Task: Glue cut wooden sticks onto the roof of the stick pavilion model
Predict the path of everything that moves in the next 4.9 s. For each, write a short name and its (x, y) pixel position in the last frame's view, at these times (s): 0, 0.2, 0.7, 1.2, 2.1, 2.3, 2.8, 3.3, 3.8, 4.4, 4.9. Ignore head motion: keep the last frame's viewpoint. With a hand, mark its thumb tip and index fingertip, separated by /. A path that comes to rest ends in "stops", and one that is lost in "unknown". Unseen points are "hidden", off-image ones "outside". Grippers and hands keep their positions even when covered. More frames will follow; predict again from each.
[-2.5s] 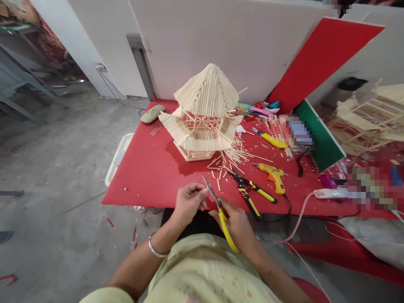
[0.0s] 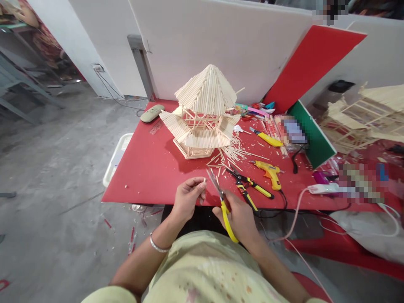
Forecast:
scissors with yellow and red handles: (223, 205) (219, 204) (217, 203) (217, 204) (211, 183) stops
yellow hot glue gun: (270, 172) (270, 172) (270, 172) (270, 172) (270, 172) (273, 172) (283, 125) (210, 88) (205, 89) (196, 83) (192, 79)
short wooden stick: (203, 182) (203, 182) (201, 184) (204, 186) (195, 161) (201, 156) (181, 118) (180, 114) (184, 113) stops
left hand: (207, 183)/(206, 181) (207, 184)/(206, 182) (207, 184)/(206, 179) (208, 186)/(208, 180) (195, 165)/(195, 159) (199, 159)/(198, 157) (179, 117)/(181, 118) (176, 115)/(180, 120) (180, 113)/(184, 117) stops
right hand: (216, 204)/(220, 190) (214, 205)/(219, 189) (213, 201)/(217, 188) (215, 202)/(212, 195) (259, 176)/(261, 170) (273, 180)/(277, 179) (269, 145)/(275, 148) (218, 109)/(232, 99) (217, 107)/(231, 98) (212, 101)/(221, 83) (212, 97)/(217, 73)

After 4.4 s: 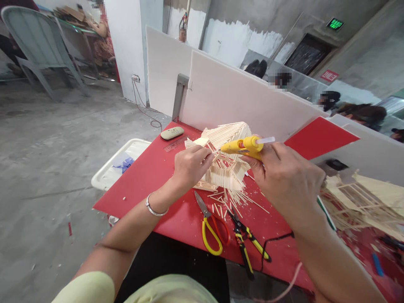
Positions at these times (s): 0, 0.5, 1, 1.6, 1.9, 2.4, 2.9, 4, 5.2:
yellow hot glue gun: (246, 147) (245, 144) (244, 143) (245, 142) (245, 143) (249, 143) (254, 145) (258, 145) (245, 162)
short wooden stick: (215, 153) (214, 153) (215, 153) (215, 152) (216, 152) (217, 151) (220, 151) (221, 150) (220, 145)
left hand: (212, 153)/(212, 157) (214, 153)/(212, 157) (212, 153)/(211, 158) (213, 153)/(211, 157) (212, 153)/(211, 157) (213, 151)/(211, 157) (219, 152)/(220, 152) (218, 151)/(220, 150) (221, 143)/(221, 144)
right hand: (247, 158)/(257, 146) (248, 155)/(258, 139) (254, 153)/(259, 133) (257, 151)/(260, 137) (257, 151)/(259, 138) (259, 153)/(262, 143) (264, 154)/(266, 139) (264, 155)/(268, 140) (252, 162)/(256, 153)

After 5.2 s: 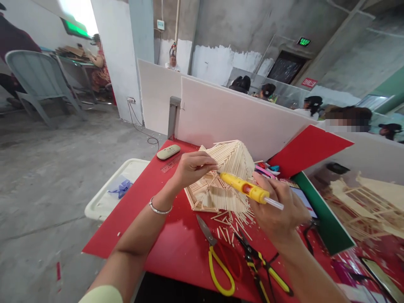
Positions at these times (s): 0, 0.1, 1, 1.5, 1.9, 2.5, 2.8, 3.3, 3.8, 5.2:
yellow hot glue gun: (245, 188) (246, 188) (248, 181) (248, 182) (249, 183) (286, 243) (278, 245) stops
short wooden stick: (217, 168) (217, 168) (216, 172) (217, 171) (218, 172) (220, 175) (220, 176) (222, 177) (221, 172) (219, 170)
left hand: (217, 167)/(217, 167) (218, 167)/(217, 168) (215, 175)/(218, 173) (216, 174)/(218, 173) (216, 174)/(218, 174) (218, 176)/(219, 173) (220, 178)/(221, 174) (222, 180)/(223, 171) (222, 179)/(221, 169) (220, 173)/(218, 169)
right hand: (252, 183)/(255, 176) (251, 183)/(256, 175) (250, 181)/(257, 171) (253, 182)/(259, 171) (253, 184)/(261, 175) (287, 247)/(290, 259) (284, 234)/(287, 233) (227, 185)/(227, 178) (223, 176)/(225, 171) (219, 176)/(224, 166)

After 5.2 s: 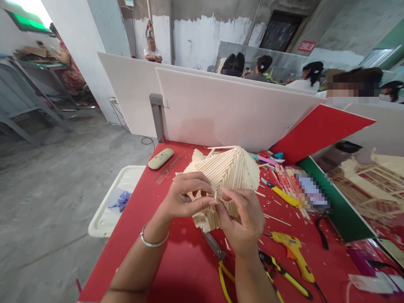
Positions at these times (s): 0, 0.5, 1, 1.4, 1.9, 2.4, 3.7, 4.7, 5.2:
left hand: (218, 203)/(215, 197) (218, 203)/(214, 198) (218, 203)/(215, 197) (217, 203)/(215, 196) (217, 202)/(216, 196) (216, 202)/(215, 196) (215, 201)/(217, 195) (184, 171)/(185, 171) (194, 177)/(197, 184)
right hand: (218, 199)/(222, 191) (218, 199)/(220, 193) (217, 199)/(219, 198) (218, 199)/(223, 197) (219, 199)/(227, 194) (218, 199)/(224, 195) (218, 199)/(222, 202) (216, 199)/(218, 197) (216, 200)/(217, 198)

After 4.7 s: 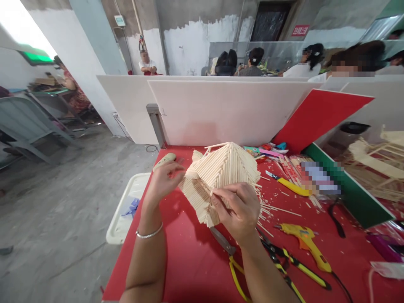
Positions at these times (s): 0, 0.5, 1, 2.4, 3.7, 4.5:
short wooden stick: (211, 194) (212, 194) (215, 199) (222, 203) (221, 202) (225, 206)
left hand: (184, 172)/(185, 172) (194, 176)/(197, 182) (190, 185)/(194, 186) (225, 210)/(217, 217) (212, 236)/(196, 233) (237, 248)/(212, 254)
right hand: (214, 194)/(214, 192) (214, 194)/(213, 193) (219, 200)/(217, 199) (224, 204)/(227, 198) (220, 205)/(221, 199) (226, 208)/(230, 198)

